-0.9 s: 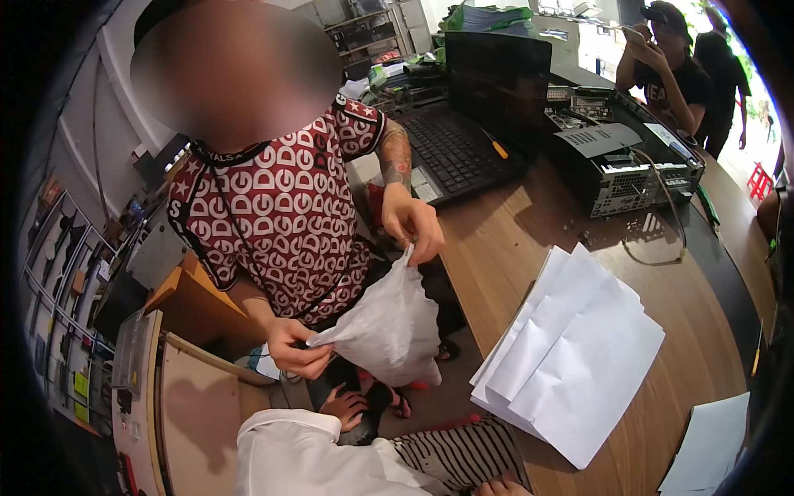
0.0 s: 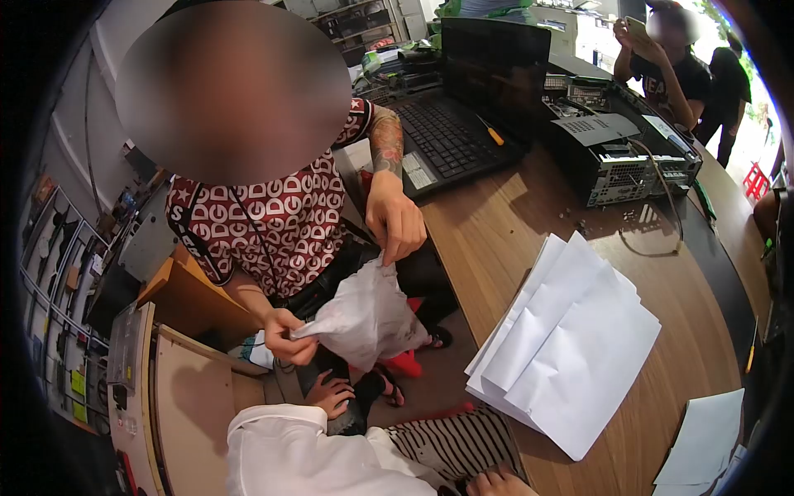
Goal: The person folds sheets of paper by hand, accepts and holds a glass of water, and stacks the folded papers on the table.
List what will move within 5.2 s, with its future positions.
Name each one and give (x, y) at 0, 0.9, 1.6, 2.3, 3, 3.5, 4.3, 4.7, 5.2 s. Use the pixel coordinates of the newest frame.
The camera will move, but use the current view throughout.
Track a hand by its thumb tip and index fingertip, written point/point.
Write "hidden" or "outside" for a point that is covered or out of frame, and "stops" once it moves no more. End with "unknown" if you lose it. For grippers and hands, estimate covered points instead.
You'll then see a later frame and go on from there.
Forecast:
small cream stapler: hidden hidden hidden hidden hidden hidden (496, 253) (359, 273) (359, 273)
left hand: (347, 405)/(351, 397) (354, 403)/(357, 397) (349, 401)/(355, 394) (343, 406)/(349, 400) (424, 433)/(434, 430) (440, 442)/(448, 449) (419, 473)/(432, 473) (428, 446)/(440, 444) (498, 353)/(481, 286)
right hand: outside/(482, 487) outside/(483, 481) (485, 494)/(483, 479) outside/(474, 486) outside unknown

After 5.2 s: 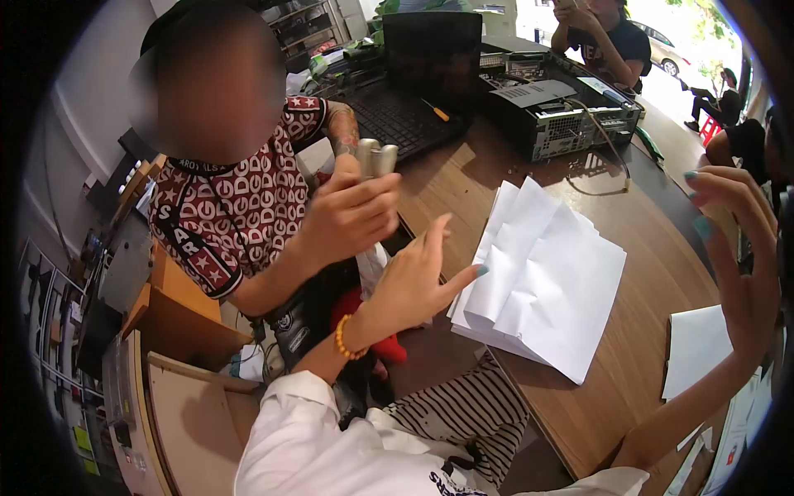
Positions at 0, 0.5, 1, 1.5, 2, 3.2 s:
stack of folded white papers: (540, 278) (542, 279) (542, 278) (576, 199) (581, 242) (575, 252)
left hand: (474, 270)/(447, 217) (510, 221)/(487, 205) (529, 218)/(526, 218) (530, 162)/(528, 141) (547, 182)/(549, 181) (553, 196)/(557, 205)
right hand: (704, 223)/(701, 186) (572, 308)/(555, 229) (571, 306)/(556, 228) (632, 178)/(653, 155) (618, 196)/(625, 215) (685, 288)/(690, 289)

